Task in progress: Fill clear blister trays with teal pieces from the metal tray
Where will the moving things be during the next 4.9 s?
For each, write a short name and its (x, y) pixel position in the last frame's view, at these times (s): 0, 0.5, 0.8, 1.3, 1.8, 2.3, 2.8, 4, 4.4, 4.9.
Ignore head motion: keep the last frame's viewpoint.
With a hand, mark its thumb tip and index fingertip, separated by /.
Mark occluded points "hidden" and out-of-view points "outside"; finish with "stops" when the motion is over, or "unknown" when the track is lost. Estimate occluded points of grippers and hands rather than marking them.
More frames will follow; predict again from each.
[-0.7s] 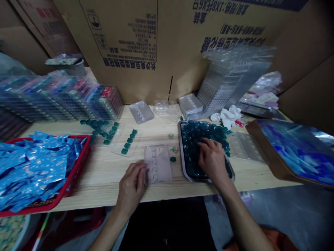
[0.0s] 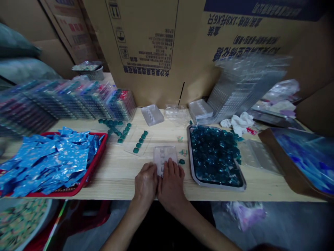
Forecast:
clear blister tray: (165, 160) (165, 162) (164, 161) (159, 137) (151, 177) (155, 163) (157, 169) (183, 167) stops
thin stack of clear blister trays: (166, 162) (165, 163) (165, 163) (176, 135) stops
teal square piece: (182, 162) (182, 162) (182, 162) (182, 162) (181, 157) (173, 165) (143, 158) hidden hidden (166, 151)
left hand: (154, 169)/(159, 171) (153, 170)/(157, 170) (152, 167)/(153, 169) (146, 134)/(147, 132) (142, 177)/(139, 173) (172, 165)/(172, 161) (145, 157)/(143, 153) (165, 151)/(165, 153) (180, 153)/(183, 152) (195, 149)/(192, 148)
right hand: (160, 177)/(163, 163) (159, 178)/(164, 164) (159, 179)/(163, 164) (185, 160)/(184, 149) (186, 161)/(183, 156) (174, 170)/(172, 167) (161, 194)/(155, 175) (189, 164)/(186, 153) (206, 149)/(203, 147) (195, 155)/(192, 149)

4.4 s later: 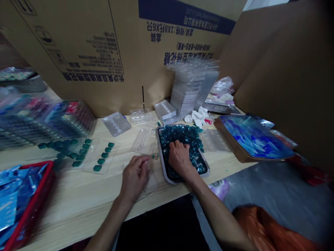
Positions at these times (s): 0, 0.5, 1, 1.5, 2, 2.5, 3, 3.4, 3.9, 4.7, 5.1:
teal square piece: hidden (160, 156) (151, 163) (151, 159) (151, 165) (153, 171) (122, 171) hidden hidden hidden hidden
left hand: (146, 163)/(150, 160) (160, 154)/(158, 154) (155, 164)/(153, 155) (151, 162)/(149, 155) (151, 165)/(151, 157) (154, 175)/(156, 166) (127, 170)/(124, 166) (136, 172)/(141, 171) (147, 166)/(147, 157) (150, 168)/(151, 162) (147, 175)/(151, 168)
right hand: (173, 150)/(171, 148) (162, 160)/(158, 155) (155, 163)/(155, 158) (153, 163)/(154, 160) (154, 165)/(154, 167) (158, 169)/(155, 170) (169, 162)/(165, 151) (179, 160)/(177, 159) (160, 162)/(157, 161) (155, 160)/(155, 156) (159, 164)/(159, 160)

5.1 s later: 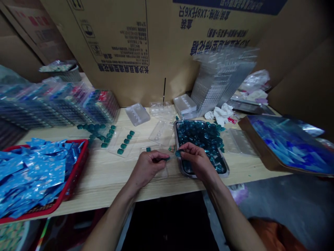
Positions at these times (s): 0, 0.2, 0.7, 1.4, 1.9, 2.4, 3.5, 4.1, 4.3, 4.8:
teal square piece: hidden hidden hidden (158, 154) (148, 155) (149, 162) hidden hidden hidden hidden
teal square piece: hidden hidden hidden hidden (169, 154) (160, 164) (163, 155) (167, 157) (161, 156) (177, 152)
left hand: (166, 162)/(170, 157) (166, 159)/(169, 156) (147, 160)/(149, 161) (161, 155)/(161, 149) (147, 156)/(148, 150) (150, 162)/(155, 163) (159, 156)/(162, 156) (164, 161)/(162, 165) (160, 158)/(157, 163) (173, 151)/(169, 162)
right hand: (179, 153)/(178, 151) (175, 160)/(169, 157) (193, 163)/(200, 169) (161, 158)/(162, 156) (163, 158)/(162, 153) (160, 170)/(154, 162) (164, 159)/(164, 162) (172, 158)/(169, 159) (188, 146)/(186, 150) (178, 154)/(179, 156)

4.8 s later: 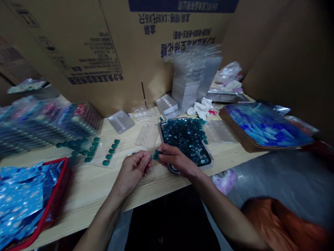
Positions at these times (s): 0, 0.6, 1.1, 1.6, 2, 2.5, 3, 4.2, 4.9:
teal square piece: (156, 155) (298, 192) hidden hidden hidden hidden hidden hidden hidden
teal square piece: hidden hidden hidden hidden hidden hidden (165, 141) (146, 160) (146, 160)
left hand: (152, 155)/(151, 166) (189, 189)/(194, 181) (188, 185)/(195, 176) (186, 188)/(193, 179) (178, 162)/(184, 154) (171, 145)/(174, 141) (165, 142)/(164, 139) (149, 161)/(146, 154) (144, 162)/(146, 155)
right hand: (156, 158)/(159, 158) (298, 188)/(299, 188) (247, 189)/(245, 189) (269, 160)/(268, 157) (201, 132)/(197, 123) (186, 131)/(182, 130) (176, 140)/(169, 139) (153, 159)/(150, 160) (150, 162)/(147, 161)

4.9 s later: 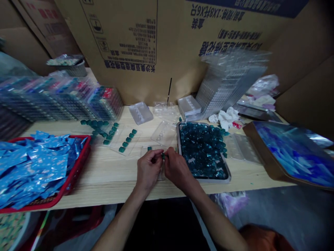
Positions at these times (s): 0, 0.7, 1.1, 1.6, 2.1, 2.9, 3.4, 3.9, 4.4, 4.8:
clear blister tray: (154, 162) (154, 162) (154, 162) (154, 162) (154, 162) (154, 162) (154, 162) (151, 164) (151, 187) (117, 144)
thin stack of clear blister trays: (165, 132) (165, 132) (165, 132) (165, 132) (165, 132) (165, 132) (165, 132) (165, 132) (164, 134) (156, 140)
teal square piece: (150, 149) (150, 149) (150, 149) (150, 149) (150, 149) (150, 149) (150, 149) (147, 150) (148, 168) (115, 127)
teal square piece: (150, 154) (150, 154) (150, 154) (150, 154) (150, 154) (150, 154) (150, 154) (147, 156) (147, 176) (115, 135)
teal square piece: (151, 160) (151, 160) (151, 160) (151, 160) (151, 160) (151, 160) (151, 160) (148, 162) (147, 184) (115, 142)
teal square piece: (163, 156) (143, 157) (150, 168) (150, 167) hidden hidden (150, 167) (148, 168) (146, 193) (114, 150)
teal square piece: hidden (169, 154) (162, 164) (161, 164) (158, 163) (155, 162) (151, 174) (149, 175) (129, 165) (113, 158)
left hand: (162, 158)/(165, 151) (146, 157)/(144, 154) (151, 171)/(158, 171) (149, 171)/(156, 171) (156, 163)/(160, 159) (155, 164)/(154, 161) (150, 176)/(156, 176) (147, 179)/(154, 177) (142, 215)/(152, 208) (116, 163)/(124, 159)
right hand: (167, 159)/(164, 157) (165, 157)/(162, 152) (163, 169)/(156, 163) (162, 166)/(158, 159) (161, 167)/(156, 153) (158, 163)/(156, 163) (163, 169)/(157, 169) (163, 170)/(157, 170) (168, 145)/(165, 143) (166, 155)/(159, 154)

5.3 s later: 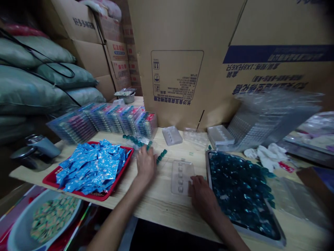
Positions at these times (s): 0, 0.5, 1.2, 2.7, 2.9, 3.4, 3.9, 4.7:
clear blister tray: (142, 142) (150, 143) stops
thin stack of clear blister trays: (183, 178) (182, 177) (180, 173) (193, 170) (191, 171) (189, 172) (213, 165) (193, 172)
clear blister tray: hidden hidden hidden hidden hidden hidden (182, 149) (170, 146)
teal square piece: (150, 142) (141, 140) stops
teal square piece: (152, 145) (145, 141) stops
teal square piece: (154, 149) (149, 142) stops
teal square piece: (156, 152) (154, 143) stops
teal square piece: (157, 155) (157, 145) stops
left hand: (155, 157)/(155, 152) (173, 177)/(170, 169) (180, 173)/(180, 170) (197, 171)/(195, 171) (195, 174)/(192, 173) (193, 173)/(191, 174) (180, 148)/(175, 149) (199, 176)/(198, 177)
right hand: (195, 188)/(189, 181) (190, 177)/(189, 168) (181, 178)/(179, 164) (197, 178)/(190, 165) (196, 178)/(185, 167) (191, 178)/(184, 165) (211, 173)/(213, 159) (196, 181)/(186, 169)

